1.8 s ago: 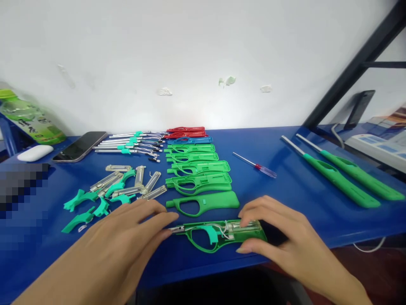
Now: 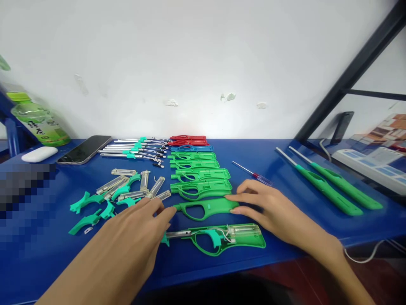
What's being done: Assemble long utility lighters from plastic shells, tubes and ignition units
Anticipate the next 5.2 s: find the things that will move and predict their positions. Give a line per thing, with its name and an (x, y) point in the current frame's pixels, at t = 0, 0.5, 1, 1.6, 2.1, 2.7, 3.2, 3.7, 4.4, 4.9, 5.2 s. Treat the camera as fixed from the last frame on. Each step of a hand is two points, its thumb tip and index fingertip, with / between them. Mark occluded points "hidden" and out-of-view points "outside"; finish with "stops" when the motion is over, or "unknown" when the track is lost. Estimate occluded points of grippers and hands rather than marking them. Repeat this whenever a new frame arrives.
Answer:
long green utility lighter with metal tube: (193, 235) (193, 235) (193, 235) (192, 236) (191, 236) (194, 236) (199, 230) (199, 218) (206, 216) (205, 219) (205, 222)
green plastic handle shell cover: (209, 208) (234, 207) (237, 225) (227, 235) (226, 236) (226, 236) (231, 236) (232, 229) (239, 229) (236, 230) (234, 232)
left hand: (153, 221)/(173, 219) (148, 222)/(168, 218) (171, 228)/(195, 201) (182, 234)/(183, 246) unknown
right hand: (236, 211)/(226, 201) (256, 210)/(249, 200) (271, 230)/(261, 212) (265, 244)/(249, 228) (259, 244)/(246, 227) (254, 242)/(244, 235) (226, 259)/(221, 227) (222, 246)/(221, 225) (228, 247)/(220, 216) (232, 238)/(224, 213) (235, 240)/(230, 217)

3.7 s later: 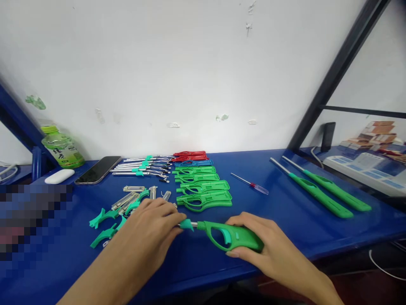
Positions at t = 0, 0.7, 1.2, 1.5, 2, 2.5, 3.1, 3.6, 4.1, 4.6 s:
long green utility lighter with metal tube: (204, 227) (210, 224) (209, 227) (209, 228) (212, 230) (213, 229) (215, 238) (210, 231) (211, 236) (211, 244)
green plastic handle shell cover: (234, 236) (239, 235) (237, 235) (235, 236) (236, 238) (237, 237) (242, 244) (240, 234) hidden hidden
left hand: (176, 223)/(186, 223) (187, 219)/(203, 216) (201, 228)/(208, 212) (199, 227)/(208, 225) (207, 230)/(210, 228) (205, 231)/(209, 211) (192, 236)/(203, 254) (189, 229)/(210, 223) (205, 244)/(221, 224) (205, 240)/(207, 258)
right hand: (226, 252)/(224, 232) (231, 251)/(223, 223) (234, 243)/(225, 220) (236, 243)/(230, 223) (237, 245)/(232, 224) (238, 247)/(233, 224) (240, 259)/(233, 232) (240, 240)/(231, 224) (243, 230)/(237, 229) (240, 237)/(234, 240)

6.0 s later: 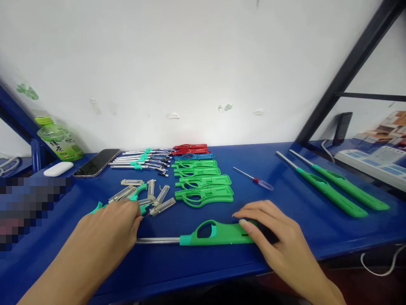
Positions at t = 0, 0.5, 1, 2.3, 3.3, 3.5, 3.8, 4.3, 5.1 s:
small screwdriver with red and clear handle: (255, 180) (253, 181) (276, 154) (245, 179) (222, 200) (222, 199) (222, 199) (223, 200) (234, 191)
left hand: (135, 213)/(135, 228) (137, 213)/(135, 229) (165, 191)/(160, 212) (177, 191)/(178, 192) (187, 192)/(188, 193) (187, 188)/(188, 191) (187, 191)/(189, 194) (188, 191)/(189, 193) (189, 191)/(191, 191)
right hand: (244, 222)/(236, 219) (256, 192)/(248, 183) (279, 165)/(266, 162) (242, 174)/(239, 179) (217, 200)/(213, 205) (218, 198)/(214, 201) (217, 199)/(213, 205) (218, 198)/(214, 207) (223, 189)/(218, 193)

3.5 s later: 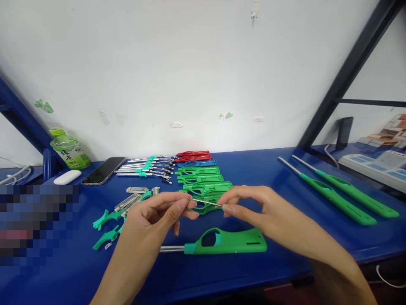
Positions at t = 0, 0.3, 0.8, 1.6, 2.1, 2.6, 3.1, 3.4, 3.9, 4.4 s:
small screwdriver with red and clear handle: (225, 207) (225, 207) (227, 208) (237, 199) (237, 200) (243, 206) (263, 203) (300, 198) (305, 201) (300, 203)
left hand: (192, 196)/(193, 199) (192, 199)/(193, 202) (192, 199)/(193, 201) (193, 199)/(195, 199) (189, 203)/(193, 201) (198, 213)/(208, 212) (210, 223)/(219, 215) (236, 225)/(243, 216) (258, 231)/(274, 220) (255, 229)/(268, 221)
right hand: (222, 206)/(218, 209) (220, 207)/(217, 213) (221, 206)/(218, 214) (227, 197)/(222, 201) (226, 201)/(223, 204) (247, 199)/(249, 198) (278, 188)/(276, 177) (293, 185)/(285, 189) (281, 194)/(271, 206) (281, 190)/(270, 203)

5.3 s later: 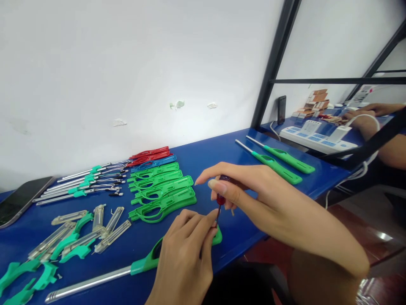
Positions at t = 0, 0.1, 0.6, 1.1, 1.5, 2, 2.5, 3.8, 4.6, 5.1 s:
long green utility lighter with metal tube: (152, 260) (152, 260) (150, 266) (134, 276) (136, 278) (122, 281) stops
small screwdriver with red and clear handle: (220, 202) (220, 203) (220, 203) (197, 211) (187, 209) (178, 209) (178, 214) (179, 215) (177, 218) (180, 219)
left hand: (212, 225)/(226, 213) (212, 225)/(226, 214) (206, 243)/(214, 226) (192, 243)/(201, 226) (194, 245)/(200, 224) (183, 243)/(189, 222) stops
right hand: (211, 182)/(198, 188) (211, 186)/(197, 189) (203, 202)/(192, 195) (178, 212)/(168, 211) (168, 212)/(164, 205) (181, 193)/(155, 190) (177, 200)/(154, 204) (178, 204)/(156, 208) (185, 202)/(152, 207) (188, 204)/(148, 208)

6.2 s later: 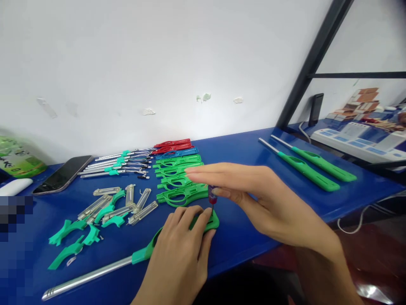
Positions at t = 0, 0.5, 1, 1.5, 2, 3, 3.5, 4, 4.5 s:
long green utility lighter with metal tube: (150, 250) (150, 250) (150, 251) (151, 250) (152, 249) (151, 249) (151, 251) (157, 253) (188, 221)
small screwdriver with red and clear handle: (213, 200) (214, 195) (217, 194) (216, 200) (220, 195) (216, 186) (245, 162) (236, 186) (236, 192)
left hand: (208, 225)/(215, 212) (208, 227)/(213, 211) (208, 227)/(213, 210) (207, 228)/(213, 213) (207, 228)/(212, 209) (206, 227)/(208, 213) (206, 227)/(209, 212) (208, 233)/(214, 214) (258, 272)/(273, 264)
right hand: (220, 192)/(187, 189) (213, 189)/(192, 174) (206, 194)/(199, 183) (203, 204)/(208, 203) (206, 199)/(198, 197) (196, 189)/(190, 188) (248, 159)/(235, 163) (240, 204)/(228, 199) (266, 232)/(227, 219)

